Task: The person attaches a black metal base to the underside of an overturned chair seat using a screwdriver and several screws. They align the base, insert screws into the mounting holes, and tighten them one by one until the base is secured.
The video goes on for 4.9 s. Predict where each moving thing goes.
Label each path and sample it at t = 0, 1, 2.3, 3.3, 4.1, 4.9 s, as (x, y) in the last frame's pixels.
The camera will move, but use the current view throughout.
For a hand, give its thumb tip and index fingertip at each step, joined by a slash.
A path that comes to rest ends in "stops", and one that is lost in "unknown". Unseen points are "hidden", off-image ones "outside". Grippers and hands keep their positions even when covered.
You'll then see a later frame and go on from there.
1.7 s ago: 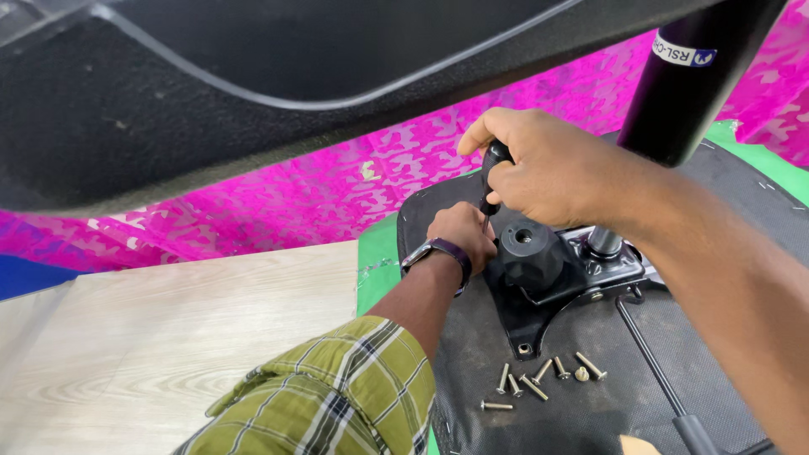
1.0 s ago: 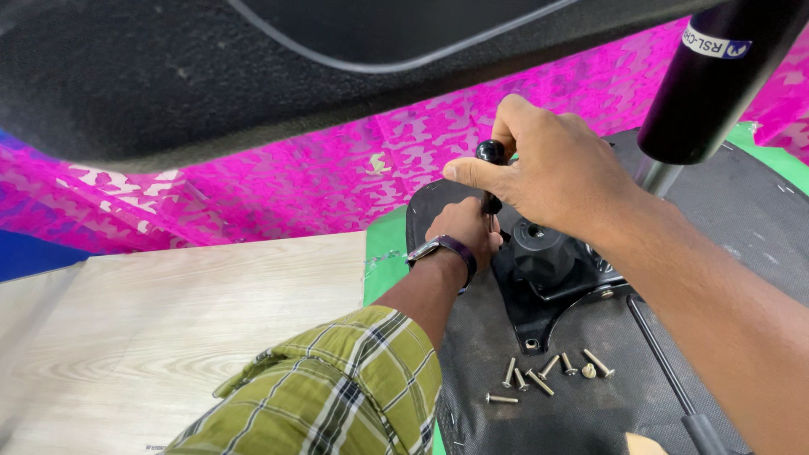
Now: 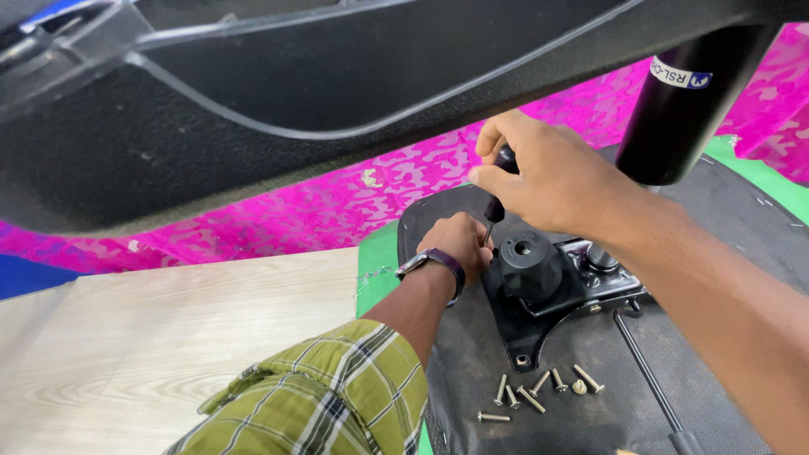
right hand: (467, 172)/(482, 148) (495, 180)/(487, 154) (480, 181)/(533, 175) (481, 165)/(494, 149) (483, 161)/(502, 142) (512, 171)/(487, 140)

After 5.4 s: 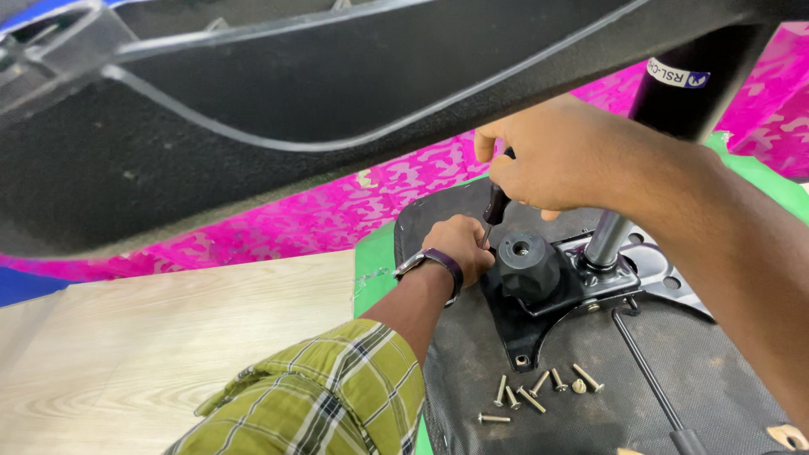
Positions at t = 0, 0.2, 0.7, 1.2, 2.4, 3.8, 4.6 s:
right hand: (494, 171)/(488, 152) (524, 182)/(493, 155) (485, 150)/(536, 179) (484, 167)/(491, 146) (472, 150)/(545, 184) (521, 149)/(527, 133) (485, 153)/(487, 152)

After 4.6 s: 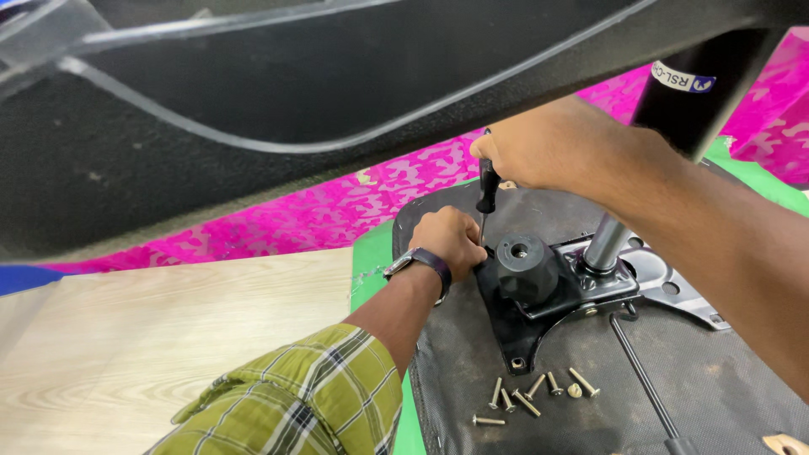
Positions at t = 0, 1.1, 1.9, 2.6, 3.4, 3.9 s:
black-handled screwdriver: (487, 192) (491, 207) (475, 211) (490, 218) (486, 208) (481, 212)
right hand: (484, 151)/(486, 150) (471, 187)/(478, 154) (464, 185)/(493, 174) (484, 188)/(512, 202) (485, 192)/(521, 190) (484, 191)/(502, 205)

